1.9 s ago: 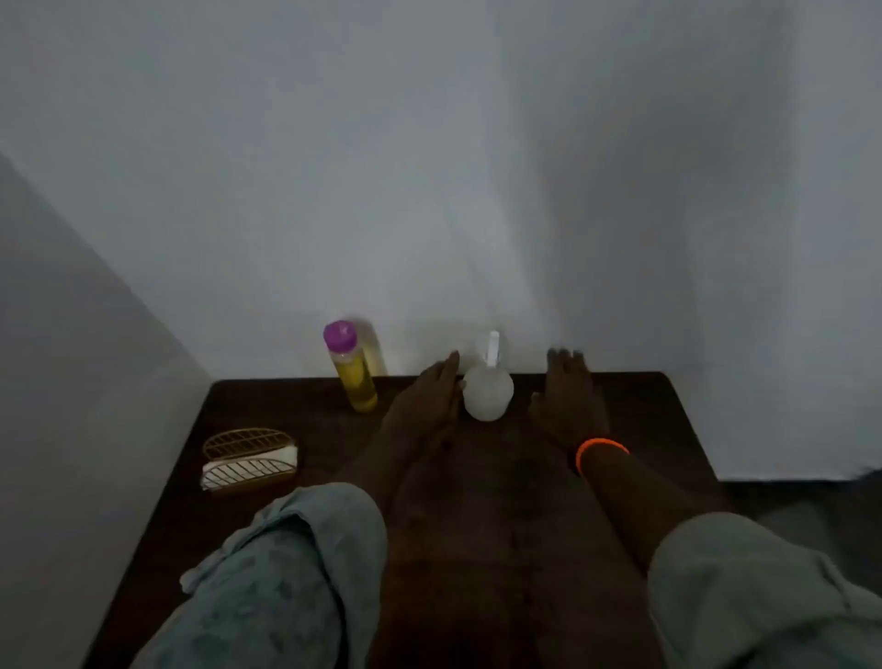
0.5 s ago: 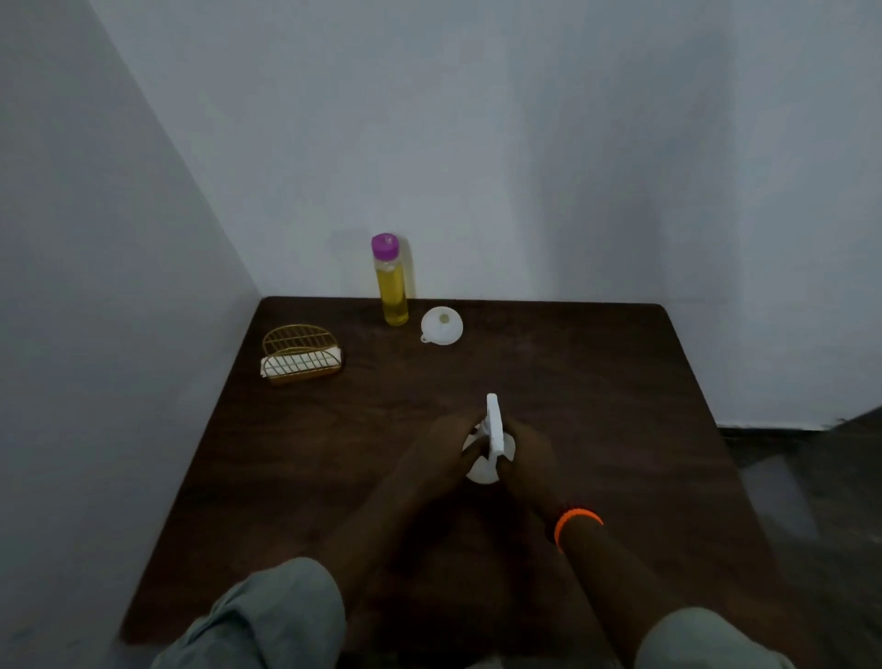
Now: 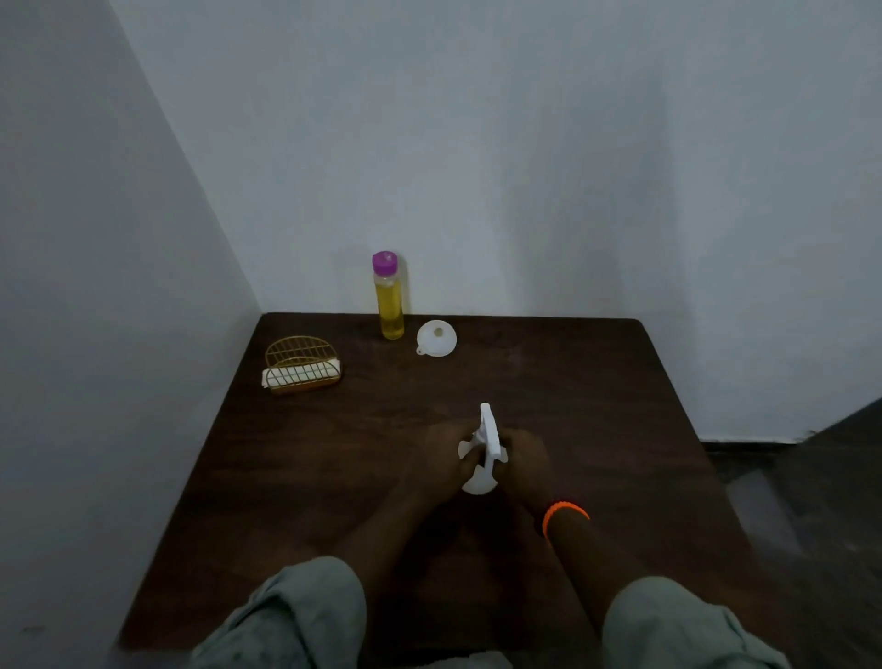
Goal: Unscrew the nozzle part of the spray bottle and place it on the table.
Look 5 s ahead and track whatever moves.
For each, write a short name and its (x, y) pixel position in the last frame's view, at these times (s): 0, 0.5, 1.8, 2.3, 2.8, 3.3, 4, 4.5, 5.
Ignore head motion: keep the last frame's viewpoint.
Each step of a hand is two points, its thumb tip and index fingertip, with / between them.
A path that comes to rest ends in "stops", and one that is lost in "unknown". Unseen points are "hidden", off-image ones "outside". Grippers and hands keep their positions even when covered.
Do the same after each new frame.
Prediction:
white spray nozzle with tube: (489, 432) (488, 431) (488, 429) (489, 429) (502, 432) (529, 577) (513, 596) (403, 539) (328, 500)
left hand: (482, 442)/(482, 425) (484, 447)/(479, 434) (482, 445)/(472, 425) (483, 443)/(476, 423) (496, 442)/(488, 421) (555, 561)/(556, 543) (521, 617)/(535, 566) unknown

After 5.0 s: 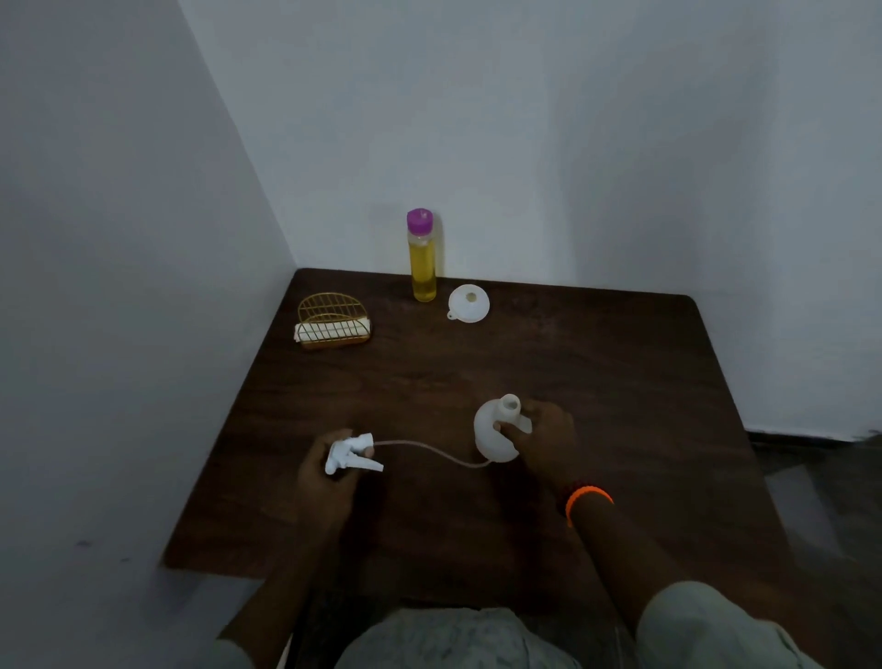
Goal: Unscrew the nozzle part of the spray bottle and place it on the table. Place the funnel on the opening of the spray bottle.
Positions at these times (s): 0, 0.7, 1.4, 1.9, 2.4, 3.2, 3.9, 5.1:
white spray nozzle with tube: (351, 455) (372, 467) (378, 467) stops
white plastic funnel: (469, 303) (469, 303) (469, 303) (469, 303) (470, 300) (496, 323) (503, 386) (505, 386)
left hand: (362, 462)/(355, 433) (373, 479)/(382, 455) (391, 484)/(385, 463) (431, 344)/(426, 336) (457, 305)/(455, 293) (467, 309)/(474, 301) (473, 372)/(482, 362) (424, 309)/(417, 304)
right hand: (493, 423)/(509, 409) (488, 422)/(508, 409) (501, 442)/(519, 393) (532, 360)/(536, 342) (485, 312)/(486, 296) (527, 311)/(528, 331) (536, 372)/(531, 383) (505, 313)/(512, 327)

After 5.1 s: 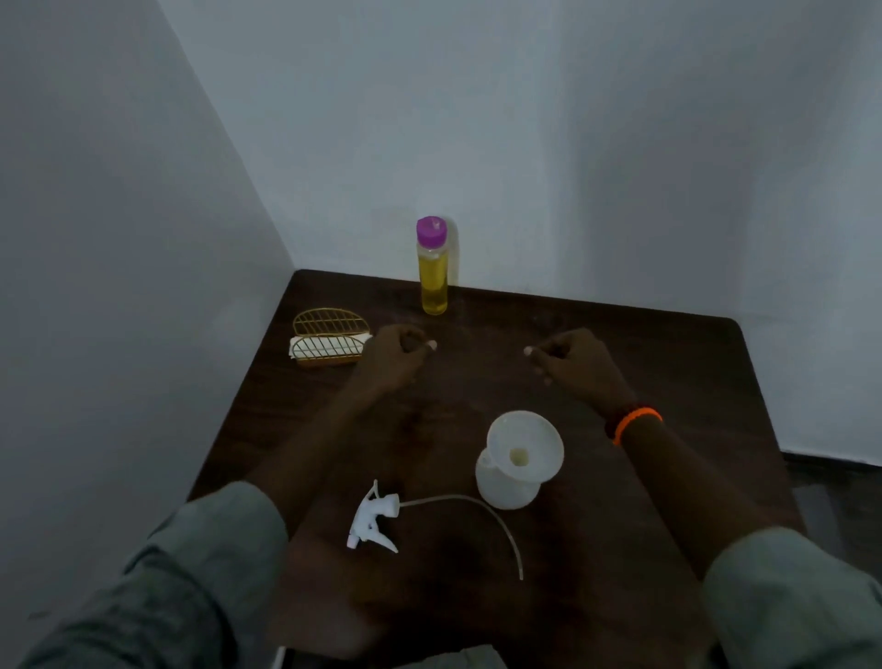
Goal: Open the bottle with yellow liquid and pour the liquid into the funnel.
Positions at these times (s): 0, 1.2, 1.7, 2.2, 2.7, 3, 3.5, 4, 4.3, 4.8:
tall clear bottle for yellow liquid: (434, 277) (446, 295) (463, 319) (473, 342) (482, 341) (457, 353) (455, 348) (458, 345) (459, 344) (473, 340)
purple bottle cap: (431, 232) (445, 235) (458, 241) (483, 272) (478, 280) (447, 291) (446, 280) (448, 277) (438, 267) (383, 353)
left hand: (434, 342)/(426, 332) (459, 251)/(445, 222) (483, 255)/(451, 213) (469, 296)/(436, 234) (469, 303)/(440, 240) (489, 311)/(461, 237) (471, 305)/(445, 236) (472, 301)/(445, 234) (470, 283)/(445, 227) (404, 371)/(386, 334)
right hand: (528, 352)/(535, 367) (432, 291)/(433, 267) (439, 312)/(449, 287) (451, 343)/(461, 304) (455, 343)/(466, 305) (432, 356)/(443, 316) (430, 350)/(438, 306) (434, 348)/(443, 305) (434, 351)/(443, 312) (448, 354)/(461, 316)

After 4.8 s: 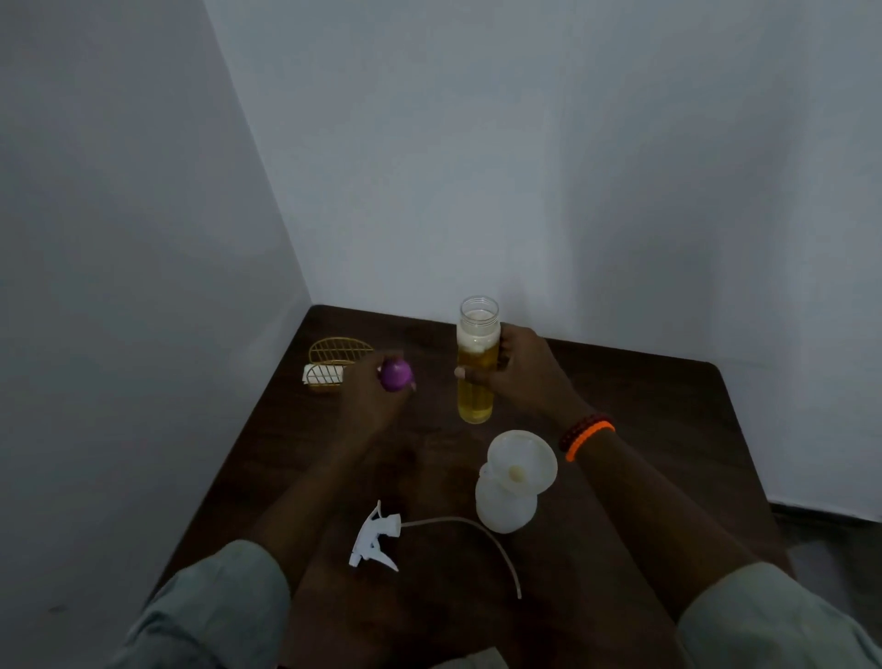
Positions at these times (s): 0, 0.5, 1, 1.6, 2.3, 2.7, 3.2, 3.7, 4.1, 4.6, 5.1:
tall clear bottle for yellow liquid: (477, 364) (483, 373) (514, 364) (589, 398) (580, 428) (584, 425) (586, 421) (587, 415) stops
purple bottle cap: (395, 374) (420, 453) (421, 452) (412, 456) stops
left hand: (414, 392)/(399, 358) (435, 469)/(422, 434) (441, 461)/(422, 430) (497, 448)/(503, 461) stops
right hand: (456, 372)/(467, 341) (463, 383)/(475, 349) (494, 373)/(505, 342) (568, 413)/(579, 378) (572, 452)/(573, 397) (569, 446)/(566, 393) (576, 443)/(564, 391) (579, 440)/(565, 390) (584, 438)/(567, 386) stops

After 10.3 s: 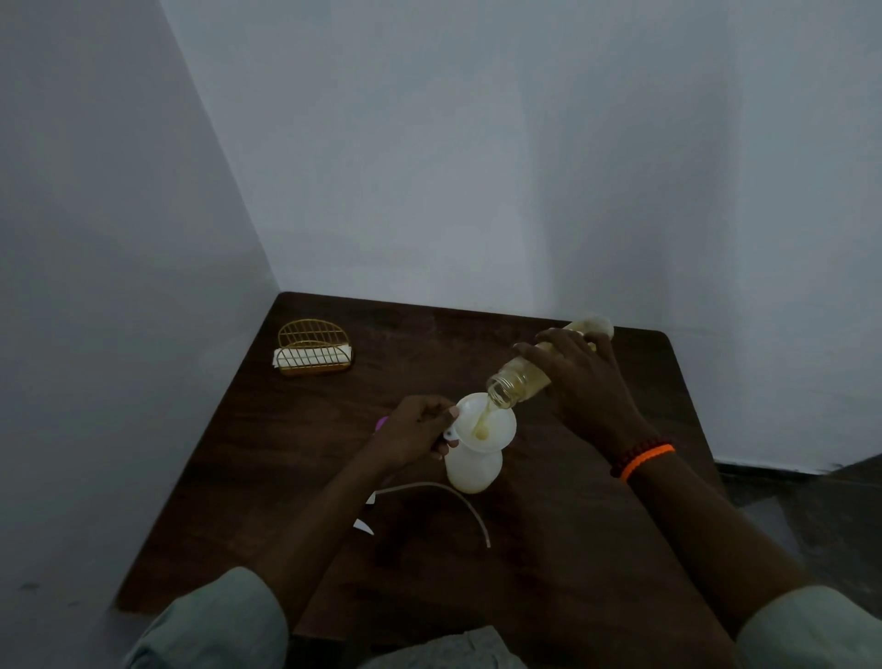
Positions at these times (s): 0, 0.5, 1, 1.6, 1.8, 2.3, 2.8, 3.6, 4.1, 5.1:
tall clear bottle for yellow liquid: (549, 363) (550, 362) (550, 361) (548, 360) (547, 359) (549, 359) (552, 356) (554, 349) (553, 356) (527, 390)
right hand: (547, 388)/(525, 345) (549, 387)/(525, 345) (547, 387)/(525, 345) (545, 385)/(523, 343) (544, 383)/(523, 342) (550, 382)/(525, 342) (552, 383)/(529, 340) (553, 373)/(529, 332) (550, 375)/(528, 337) (508, 408)/(510, 371)

